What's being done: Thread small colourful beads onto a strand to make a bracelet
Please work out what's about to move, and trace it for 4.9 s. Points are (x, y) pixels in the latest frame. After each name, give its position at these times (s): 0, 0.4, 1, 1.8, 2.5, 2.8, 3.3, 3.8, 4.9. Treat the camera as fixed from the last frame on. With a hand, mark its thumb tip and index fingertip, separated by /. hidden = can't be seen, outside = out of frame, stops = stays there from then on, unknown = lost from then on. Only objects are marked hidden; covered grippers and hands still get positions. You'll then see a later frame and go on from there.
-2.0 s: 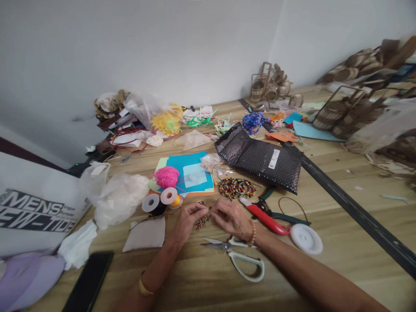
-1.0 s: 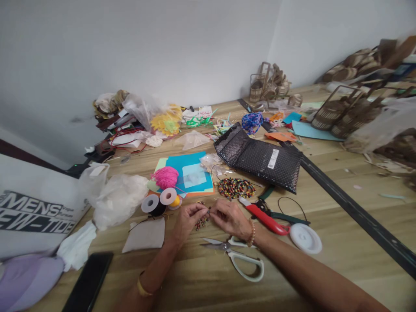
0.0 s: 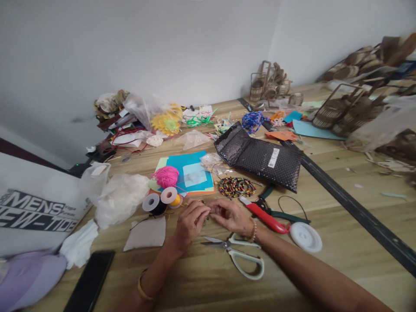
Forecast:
left hand: (207, 210)/(210, 213) (206, 209)/(208, 212) (198, 213)/(203, 216) (205, 214)/(206, 216) (203, 213)/(206, 217) (202, 211)/(205, 214) (203, 215)/(204, 218) (199, 212)/(201, 216) (205, 209)/(205, 209)
right hand: (210, 215)/(208, 212) (211, 211)/(213, 214) (213, 206)/(214, 208) (214, 202)/(216, 205) stops

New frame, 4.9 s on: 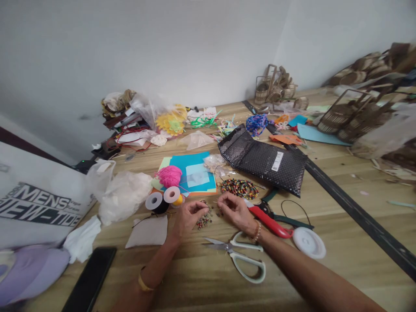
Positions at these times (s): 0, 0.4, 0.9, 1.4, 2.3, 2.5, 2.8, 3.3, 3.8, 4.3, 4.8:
left hand: (208, 209)/(208, 210) (208, 210)/(208, 208) (208, 211)/(208, 209) (209, 212)/(209, 210) (211, 212)/(208, 215) (212, 212)/(208, 216) (210, 212)/(209, 215) (209, 214)/(206, 217) (210, 213)/(208, 217) (206, 211)/(205, 215) (202, 214)/(206, 219)
right hand: (218, 203)/(220, 208) (216, 210)/(217, 214) (215, 209)/(216, 215) (214, 211)/(215, 215) (214, 212)/(215, 216) (215, 210)/(214, 211) (215, 210)/(215, 210) (216, 209)/(215, 210) (212, 216)/(213, 216) (212, 211)/(214, 216) (214, 209)/(215, 212)

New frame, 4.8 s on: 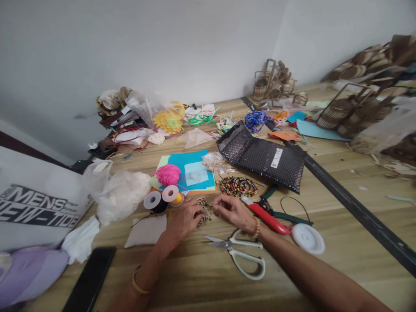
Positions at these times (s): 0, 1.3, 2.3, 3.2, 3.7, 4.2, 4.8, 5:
left hand: (201, 212)/(205, 217) (207, 207)/(206, 207) (208, 209)/(208, 211) (210, 211)/(210, 213) (209, 209)/(209, 215) stops

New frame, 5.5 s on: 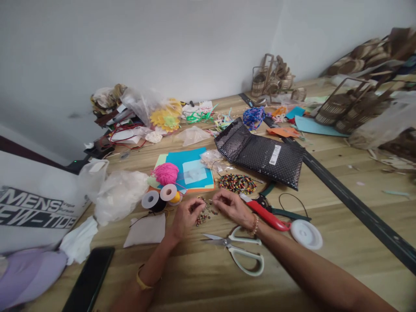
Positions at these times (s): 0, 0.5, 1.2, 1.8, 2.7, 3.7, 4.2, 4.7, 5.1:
left hand: (204, 205)/(205, 209) (206, 210)/(210, 212) (209, 211)/(211, 215) (205, 204)/(205, 211) (207, 206)/(207, 210) (208, 207)/(207, 215) (205, 204)/(204, 210) (204, 204)/(205, 206) (207, 207)/(208, 210)
right hand: (213, 201)/(214, 205) (214, 200)/(215, 203) (213, 202)/(215, 205) (211, 209)/(214, 214) (212, 210)/(214, 215) (210, 211)/(211, 213) (211, 211)/(212, 214) (212, 209)/(210, 209) (209, 211)/(211, 211)

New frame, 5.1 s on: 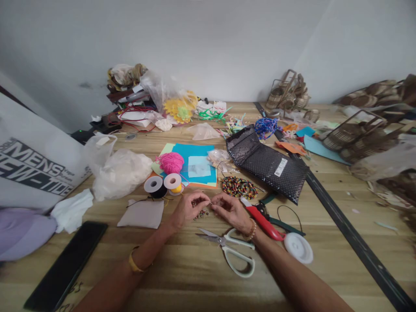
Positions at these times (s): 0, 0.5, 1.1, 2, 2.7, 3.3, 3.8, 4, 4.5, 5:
right hand: (212, 206)/(211, 207) (216, 201)/(217, 204) (209, 215)/(207, 220) (215, 201)/(216, 205) (214, 203)/(215, 208) (217, 199)/(217, 204) (216, 200)/(216, 204) (215, 202)/(215, 207) stops

